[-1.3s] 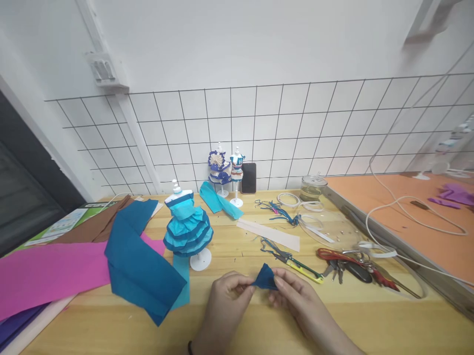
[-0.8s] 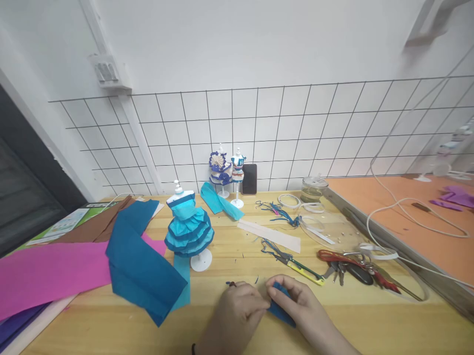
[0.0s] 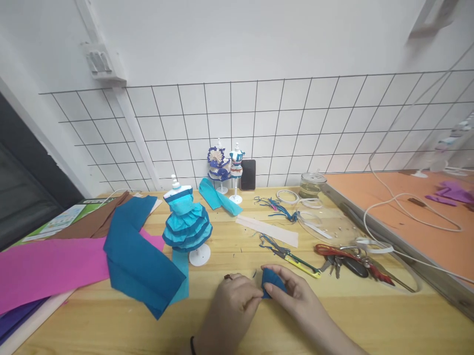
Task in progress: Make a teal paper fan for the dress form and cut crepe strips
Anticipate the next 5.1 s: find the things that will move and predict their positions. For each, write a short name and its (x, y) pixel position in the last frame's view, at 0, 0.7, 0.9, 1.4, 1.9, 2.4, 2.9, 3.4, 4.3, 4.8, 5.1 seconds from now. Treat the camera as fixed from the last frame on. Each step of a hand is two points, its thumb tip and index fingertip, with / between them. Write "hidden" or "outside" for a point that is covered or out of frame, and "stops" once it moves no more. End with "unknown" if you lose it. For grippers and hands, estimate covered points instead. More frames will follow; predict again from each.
teal pleated paper fan: (272, 282) (266, 273) (266, 273) (266, 271) (270, 275) (266, 272) (260, 269) (257, 267) (258, 270) (258, 272) (257, 276)
left hand: (254, 296)/(263, 305) (248, 285)/(256, 289) (248, 286)/(256, 288) (250, 284)/(255, 285) (263, 290)/(259, 289) (266, 290)/(269, 298) (265, 286)/(265, 306) (263, 284)/(267, 300) (253, 271)/(249, 265) (264, 294)/(252, 259) (270, 301)/(248, 254)
right hand: (265, 283)/(262, 270) (266, 284)/(263, 264) (266, 286)/(263, 265) (263, 291)/(261, 274) (264, 290)/(269, 305) (265, 286)/(266, 293) (266, 287)/(266, 297) (268, 290)/(264, 294) (273, 287)/(273, 297) (276, 283)/(278, 296) (274, 282)/(274, 295)

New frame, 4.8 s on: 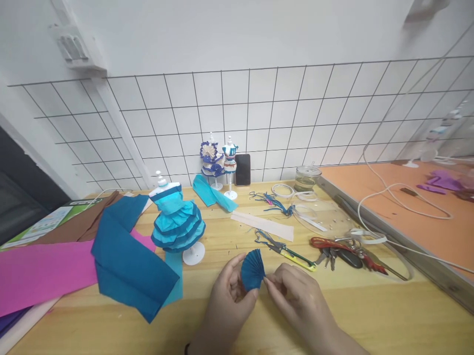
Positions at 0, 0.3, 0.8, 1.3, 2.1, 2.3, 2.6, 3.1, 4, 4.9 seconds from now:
teal pleated paper fan: (253, 270) (252, 274) (246, 282) (241, 304) (255, 268) (253, 269) (250, 274) (258, 263) (256, 267) (244, 281)
left hand: (259, 292)/(246, 256) (265, 299)/(243, 251) (244, 265)/(244, 260) (256, 285)/(249, 290) (249, 276)/(243, 277) (249, 280)/(243, 281) (249, 286)/(247, 284) (244, 270)/(242, 280) (259, 298)/(257, 300) (259, 289)/(254, 295)
right hand: (271, 280)/(274, 293) (269, 279)/(270, 292) (264, 288)/(264, 299) (261, 308)/(258, 316) (273, 280)/(269, 284) (273, 282)/(269, 287) (272, 286)/(267, 291) (277, 276)/(272, 280) (277, 278)/(272, 283) (266, 291)/(257, 300)

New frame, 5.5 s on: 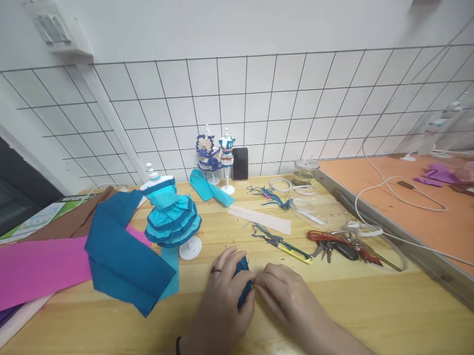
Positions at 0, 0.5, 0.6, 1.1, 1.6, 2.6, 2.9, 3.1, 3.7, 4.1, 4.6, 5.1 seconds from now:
teal pleated paper fan: (243, 279) (244, 273) (245, 273) (243, 273) (237, 274) (233, 278) (240, 293) (239, 288) (228, 282) (243, 306) (226, 300) (224, 298)
yellow and black thread snips: (290, 249) (290, 249) (290, 249) (290, 249) (292, 248) (273, 265) (270, 267) (270, 263) (289, 248) (272, 270) (296, 239) (304, 173)
tangle of thin teal paper trimmings: (263, 233) (263, 233) (263, 233) (263, 233) (263, 233) (253, 262) (250, 263) (247, 257) (244, 261) (246, 266) (259, 262) (265, 193)
left hand: (242, 289)/(256, 281) (246, 291)/(255, 287) (246, 289)/(255, 286) (245, 283)/(251, 289) (236, 270)/(238, 273) (238, 267)/(234, 270) (249, 280)/(244, 283) (250, 278)/(242, 279) (238, 269)/(234, 270) (254, 300)/(250, 297) (234, 289)/(233, 286) (236, 287)/(234, 283)
right hand: (259, 282)/(258, 292) (260, 284)/(261, 297) (260, 283)/(261, 298) (260, 287)/(261, 301) (288, 249)/(282, 252) (266, 270)/(260, 262) (265, 273)/(260, 259) (269, 268)/(261, 255) (272, 253)/(270, 250) (255, 269)/(253, 275) (270, 244)/(271, 246) (285, 184)/(287, 186)

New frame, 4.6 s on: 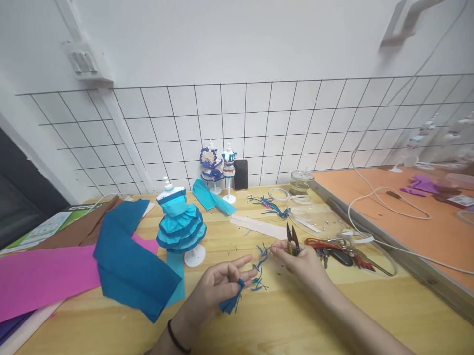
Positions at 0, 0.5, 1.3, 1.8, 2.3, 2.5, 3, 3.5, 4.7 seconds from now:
teal pleated paper fan: (233, 298) (231, 296) (235, 282) (237, 287) stops
yellow and black thread snips: (293, 244) (298, 184) (263, 276) (262, 284) (262, 289) stops
tangle of thin teal paper trimmings: (261, 265) (264, 203) stops
left hand: (240, 288)/(238, 285) (242, 285)/(239, 284) (244, 285)/(244, 283) (246, 291)/(248, 291) (251, 297)/(249, 292) (251, 297)/(249, 292) (249, 300)/(250, 294) (254, 299)/(251, 295) (253, 298)/(253, 297)
right hand: (270, 249)/(271, 252) (282, 194)/(284, 196) (261, 281)/(260, 284) (259, 290)/(263, 296) (260, 294)/(265, 300) (261, 293)/(264, 300) (260, 292)/(262, 299) stops

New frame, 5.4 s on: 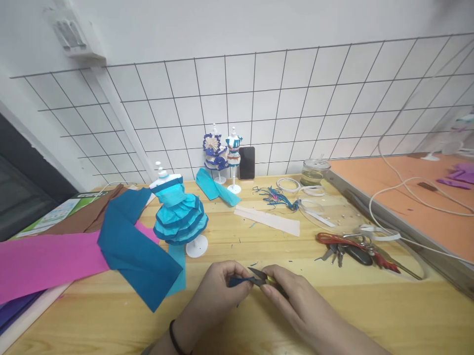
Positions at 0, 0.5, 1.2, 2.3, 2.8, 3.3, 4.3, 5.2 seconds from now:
yellow and black thread snips: (267, 281) (267, 276) (269, 276) (270, 287) (270, 288) (269, 292) (268, 288) (267, 287)
left hand: (251, 285)/(253, 286) (252, 282)/(256, 282) (256, 285)/(255, 284) (258, 296)/(258, 292) (259, 298)/(257, 294) (260, 298)/(259, 296) (258, 293)/(256, 292) (258, 294)/(257, 294)
right hand: (266, 284)/(261, 287) (264, 283)/(261, 282) (266, 285)/(261, 284) (271, 294)/(263, 292) (268, 296)/(261, 293) (270, 300)/(260, 294) (267, 295)/(262, 293) (266, 294)/(263, 298)

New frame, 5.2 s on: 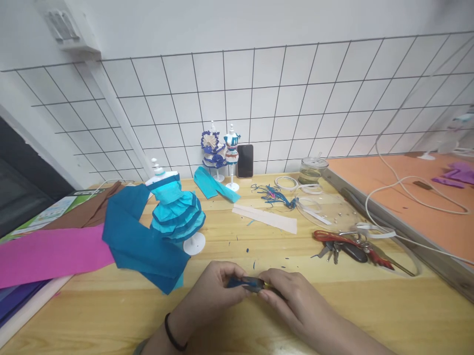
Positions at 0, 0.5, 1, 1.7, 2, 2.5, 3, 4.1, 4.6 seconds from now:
right hand: (262, 290)/(259, 295) (259, 289)/(253, 285) (261, 291)/(257, 299) (260, 290)/(255, 295) (259, 290)/(253, 294) (257, 289)/(255, 295) (260, 295)/(257, 302) (252, 288)/(255, 300) (253, 284)/(255, 300)

